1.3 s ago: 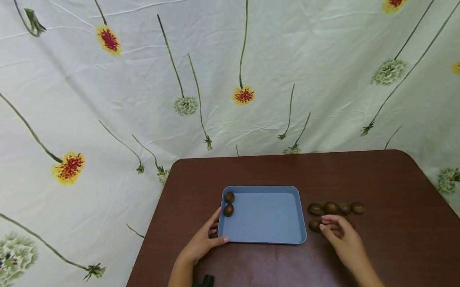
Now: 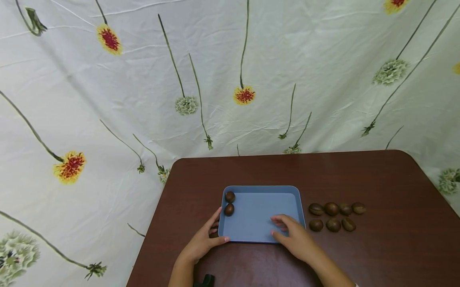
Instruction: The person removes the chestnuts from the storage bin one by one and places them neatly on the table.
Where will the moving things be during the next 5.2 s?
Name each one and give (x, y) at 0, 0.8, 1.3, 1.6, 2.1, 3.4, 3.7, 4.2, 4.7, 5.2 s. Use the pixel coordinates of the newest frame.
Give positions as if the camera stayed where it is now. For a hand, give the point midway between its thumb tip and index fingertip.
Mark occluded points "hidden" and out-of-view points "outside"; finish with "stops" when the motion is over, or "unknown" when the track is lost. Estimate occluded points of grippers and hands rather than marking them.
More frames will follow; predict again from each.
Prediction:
brown chestnut: (229, 210) (229, 210) (229, 210) (229, 210) (229, 213) (232, 213) (240, 210) (263, 211) (300, 214) (334, 224)
right hand: (261, 224) (242, 217) (227, 212) (222, 210) (220, 213) (223, 212) (232, 210) (254, 211) (291, 213) (324, 223)

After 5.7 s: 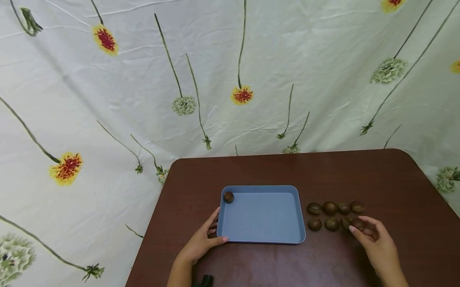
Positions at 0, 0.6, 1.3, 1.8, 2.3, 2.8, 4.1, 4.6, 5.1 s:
right hand: (344, 222) (354, 218) (353, 217) (353, 217) (361, 216) (366, 212) (286, 215) (267, 217) (255, 214)

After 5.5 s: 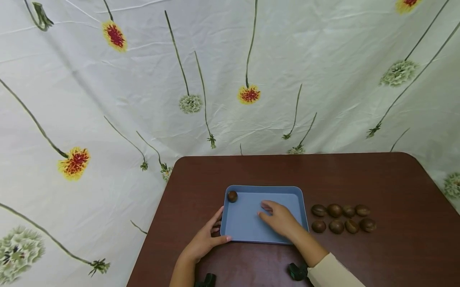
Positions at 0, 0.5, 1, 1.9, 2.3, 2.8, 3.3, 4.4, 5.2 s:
brown chestnut: (232, 196) (232, 196) (232, 196) (232, 201) (232, 202) (234, 205) (238, 208) (282, 206) (356, 213)
right hand: (250, 206) (236, 201) (229, 197) (224, 200) (223, 201) (223, 204) (227, 208) (272, 205) (346, 209)

